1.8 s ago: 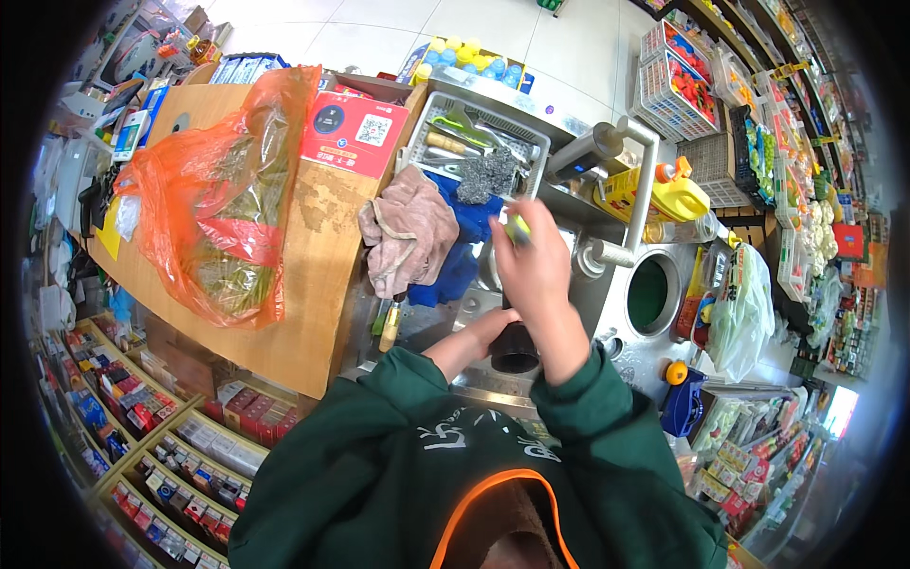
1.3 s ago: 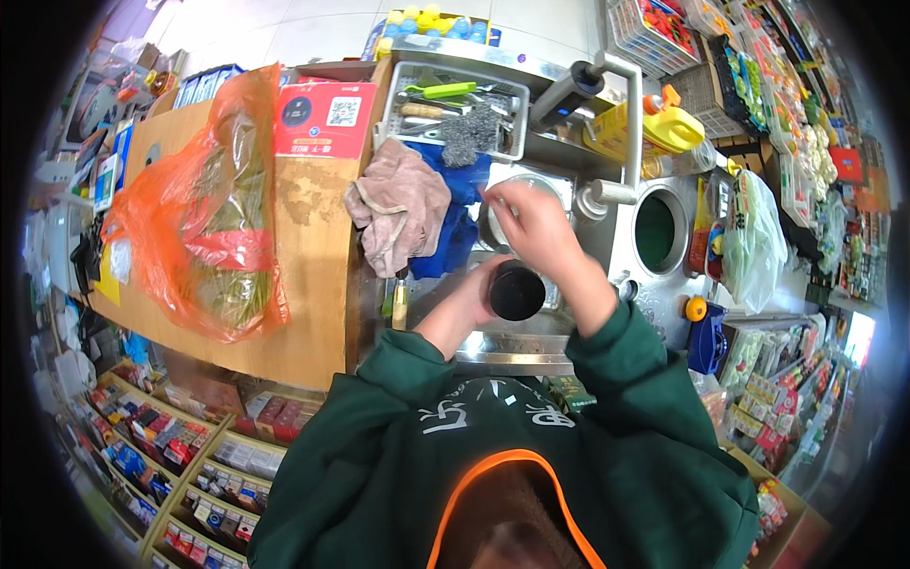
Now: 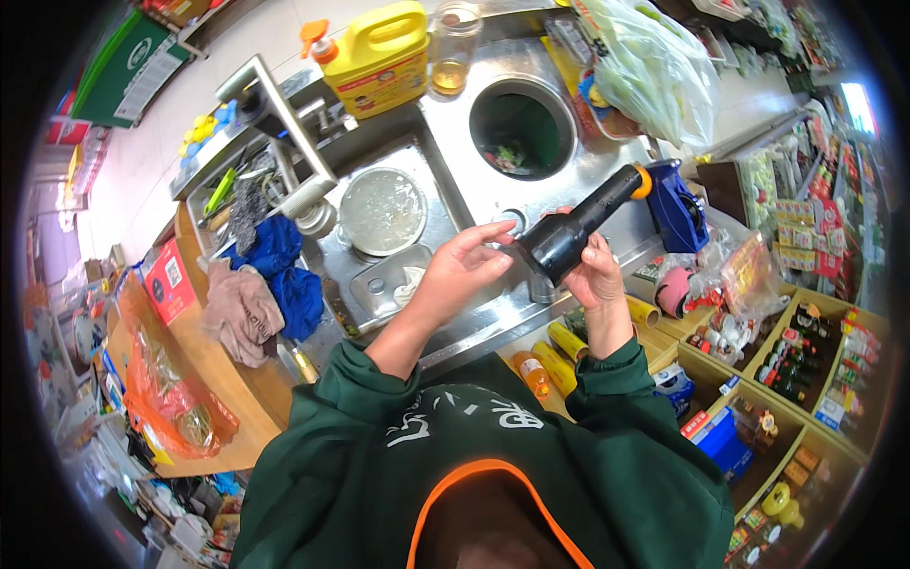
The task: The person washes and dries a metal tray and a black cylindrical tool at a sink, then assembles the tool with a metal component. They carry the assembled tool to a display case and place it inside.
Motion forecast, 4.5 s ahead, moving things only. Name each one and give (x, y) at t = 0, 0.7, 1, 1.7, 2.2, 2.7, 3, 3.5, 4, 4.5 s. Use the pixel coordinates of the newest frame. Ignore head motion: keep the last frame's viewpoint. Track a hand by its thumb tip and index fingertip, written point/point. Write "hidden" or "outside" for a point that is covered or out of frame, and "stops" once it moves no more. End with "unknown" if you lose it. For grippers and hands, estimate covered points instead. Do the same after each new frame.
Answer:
black cylindrical food pusher: (580, 225) (636, 211) (631, 212) (620, 213) stops
metal tray with a hole: (390, 282) (401, 282) (407, 279) (407, 281) (394, 258) (384, 251) (376, 242) (384, 247) (366, 230) (373, 244)
white cloth: (411, 284) (411, 284) (411, 284) (405, 297) (417, 260) (351, 233) (362, 263) (397, 198) (353, 281) (391, 195)
left hand: (505, 263)/(508, 227) (389, 268)/(391, 265) (389, 281)/(384, 272) (376, 275)/(379, 270) (363, 284)/(367, 260) (377, 292)/(369, 254) (379, 288)/(364, 252) (385, 290)/(365, 254) (351, 273)/(356, 243) (372, 286)/(371, 242)
right hand: (588, 249)/(561, 210) (607, 210)/(633, 195) (615, 214)/(637, 204) (417, 302)/(421, 281) (424, 267)/(423, 250) (359, 215)/(354, 205) (368, 254)/(370, 240) (400, 230)/(404, 219) (359, 280)/(353, 272) (397, 230)/(398, 224)

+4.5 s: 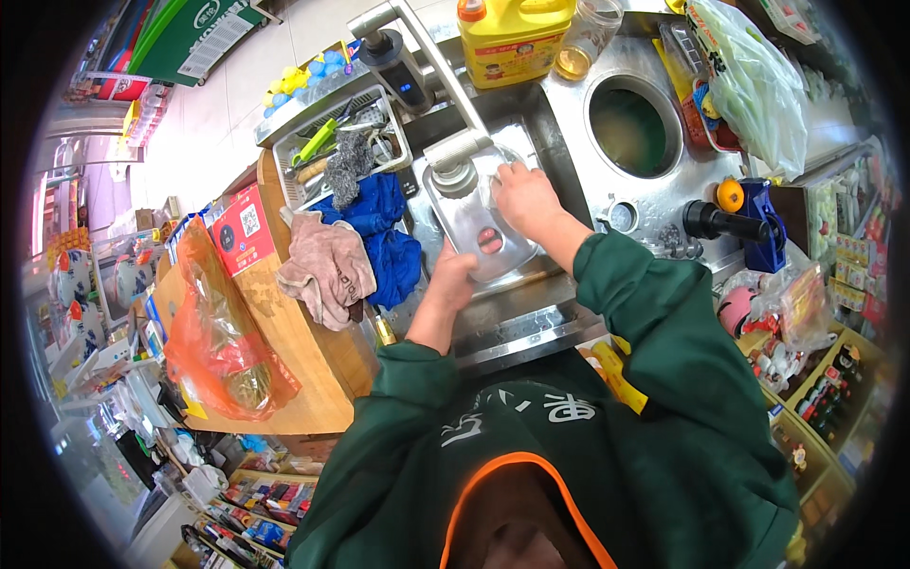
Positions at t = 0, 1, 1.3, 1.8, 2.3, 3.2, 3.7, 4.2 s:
metal tray with a hole: (481, 218) (492, 201) (468, 189) (474, 192) (496, 220) (501, 214) (483, 209) (476, 213)
white cloth: (505, 171) (481, 228) (473, 240) (472, 236) hidden hidden (540, 255) (497, 219)
left hand: (474, 261)/(475, 216) (456, 213)/(474, 207) (442, 216)/(475, 209) (442, 207)/(468, 202) (487, 270)/(498, 244) (460, 203)/(462, 203) (474, 223)/(482, 198) (510, 250)/(514, 227)
right hand: (505, 207)/(506, 201) (494, 241)/(494, 241) (476, 224)/(466, 227) (492, 258)/(490, 253) (474, 207)/(467, 194) (513, 236)/(504, 224) (527, 198)/(512, 209) (498, 242)/(499, 216)

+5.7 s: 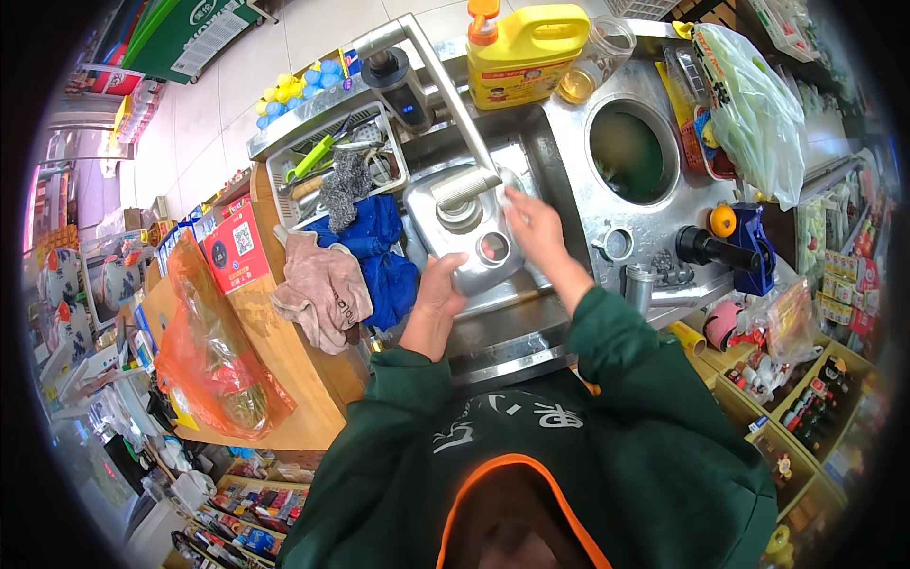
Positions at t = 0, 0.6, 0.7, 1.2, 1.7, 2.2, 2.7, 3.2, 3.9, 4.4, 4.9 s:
metal tray with a hole: (462, 230) (486, 242) (482, 241) (455, 221) (477, 235) (475, 247) (484, 243) (474, 240) (470, 274) (472, 281) (491, 264)
white cloth: (509, 189) (499, 226) (497, 232) (488, 261) (466, 247) (545, 276) (556, 287) (551, 276) (468, 229) (465, 208) (549, 232)
left hand: (468, 257)/(472, 231) (457, 225)/(488, 215) (451, 218)/(483, 210) (470, 234)/(478, 224) (489, 264)/(493, 247) (489, 291)/(483, 274) (478, 300)/(487, 269) (447, 285)/(441, 250) (460, 306)/(433, 271) (466, 313)/(442, 281) (497, 214)/(477, 185)
right hand: (502, 209)/(498, 198) (484, 182)/(486, 183) (475, 193)/(474, 189) (505, 250)/(506, 247) (484, 253)/(479, 244) (545, 235)/(539, 239) (538, 254)/(527, 243) (536, 230)/(530, 233) (469, 205)/(454, 195) (455, 188)/(459, 175) (538, 189)/(536, 196)

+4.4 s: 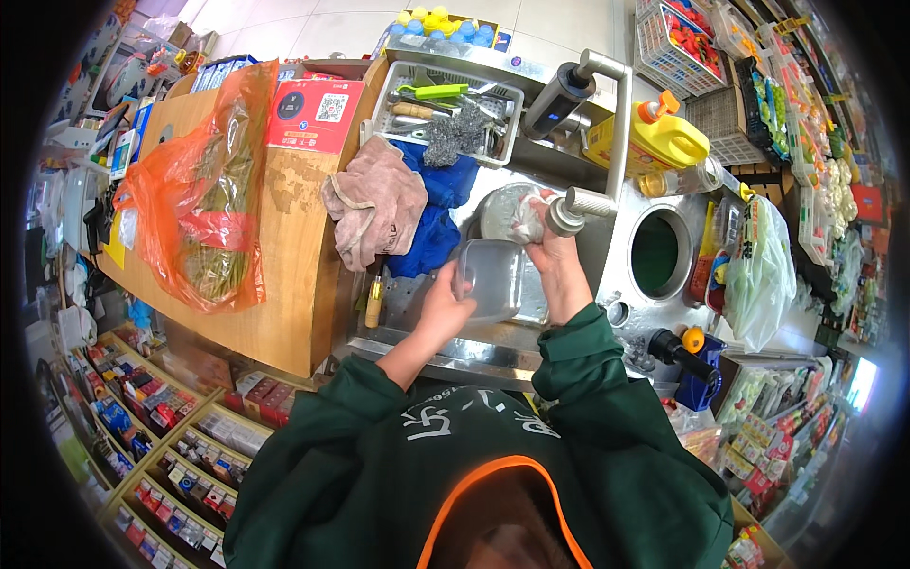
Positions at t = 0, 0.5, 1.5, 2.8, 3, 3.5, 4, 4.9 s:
metal tray with a hole: (491, 279) (522, 273) (481, 274) (469, 276) (474, 277) (463, 259) (456, 259) (470, 260)
white cloth: (529, 218) (580, 275) (580, 174) (545, 306) (544, 308) (524, 287) (468, 325) hidden
left hand: (470, 303)/(462, 264) (552, 238)/(548, 206) (464, 301)/(457, 255) (438, 310)/(435, 255) (437, 315)/(437, 258) (424, 296)/(415, 233) (421, 294)/(407, 231) (437, 290)/(433, 235)
right hand: (534, 197)/(538, 189) (590, 238)/(583, 243) (582, 140)/(569, 149) (559, 262)/(544, 276) (559, 263)/(545, 278) (512, 282)/(509, 278) (471, 340)/(463, 325) (369, 353)/(361, 342)

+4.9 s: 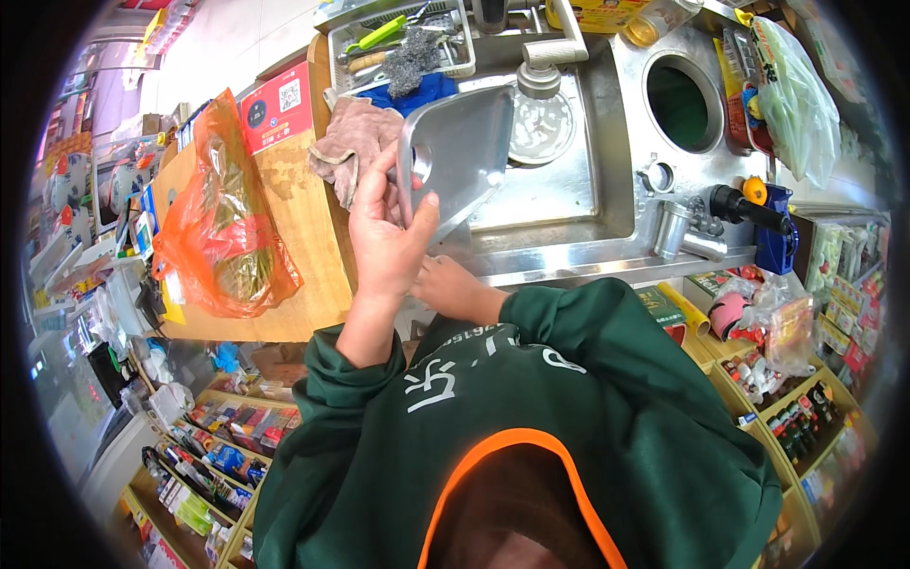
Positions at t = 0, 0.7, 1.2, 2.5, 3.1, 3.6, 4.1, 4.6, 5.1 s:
metal tray with a hole: (455, 159) (452, 160) (428, 152) (432, 179) (420, 176) (412, 184) (406, 188) (397, 190) (392, 191)
white cloth: hidden (528, 270) (558, 240) (439, 255) stops
white round bowl: (535, 125) (535, 125) (535, 125) (548, 146) (557, 168) (564, 176) (563, 175) (561, 166) (577, 176)
left hand: (434, 201)/(408, 152) (429, 199)/(396, 147) (400, 197)/(371, 151) (406, 224)/(388, 199) (396, 220)/(368, 181) (392, 226)/(362, 187) (387, 229)/(356, 190) (380, 231)/(350, 194) (378, 234)/(345, 195)
right hand: (423, 298)/(411, 291) (555, 294)/(534, 282) (554, 253)/(552, 229) (572, 172)/(573, 170) (587, 188)/(590, 188) (591, 192)/(594, 193) (594, 188)/(600, 188) (580, 154)/(588, 145) (570, 131)/(573, 128)

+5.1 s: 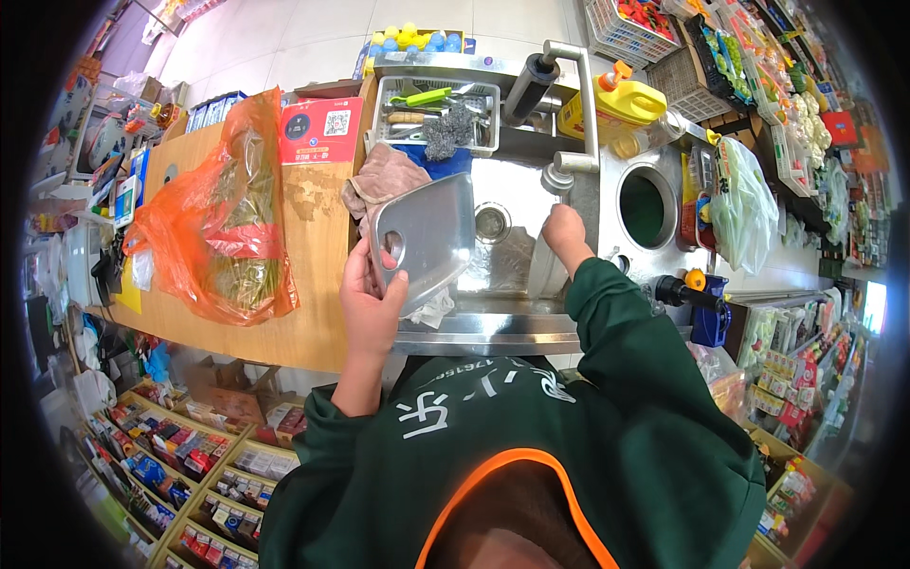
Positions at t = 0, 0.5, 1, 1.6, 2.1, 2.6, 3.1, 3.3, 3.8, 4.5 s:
metal tray with a hole: (424, 240) (432, 236) (466, 242) (501, 249) (531, 271) (529, 274) (561, 310) (578, 319) (577, 308) (626, 338)
white round bowl: (547, 259) (595, 219) (648, 208) stops
T-shaped metal grinder housing: (634, 310) (634, 310) (634, 310) (642, 315) (637, 315) (652, 326) (702, 355) (700, 341) (652, 321) (604, 292)
left hand: (403, 275)/(379, 233) (401, 269)/(380, 228) (424, 265)/(410, 232) (449, 266)/(449, 252) (483, 280)/(482, 261) (494, 303)/(510, 263) (531, 303)/(522, 290) (547, 316)/(544, 304) (560, 325)/(547, 307) (580, 287)/(575, 269)
right hand: (551, 220)/(552, 218) (638, 229)/(637, 220) (648, 234)/(652, 235) (649, 330)/(653, 317) (630, 327)/(632, 312) (631, 336)/(644, 321) (663, 359)/(681, 346) (662, 347)/(677, 333) (626, 331)/(636, 316) (605, 319)/(606, 291)

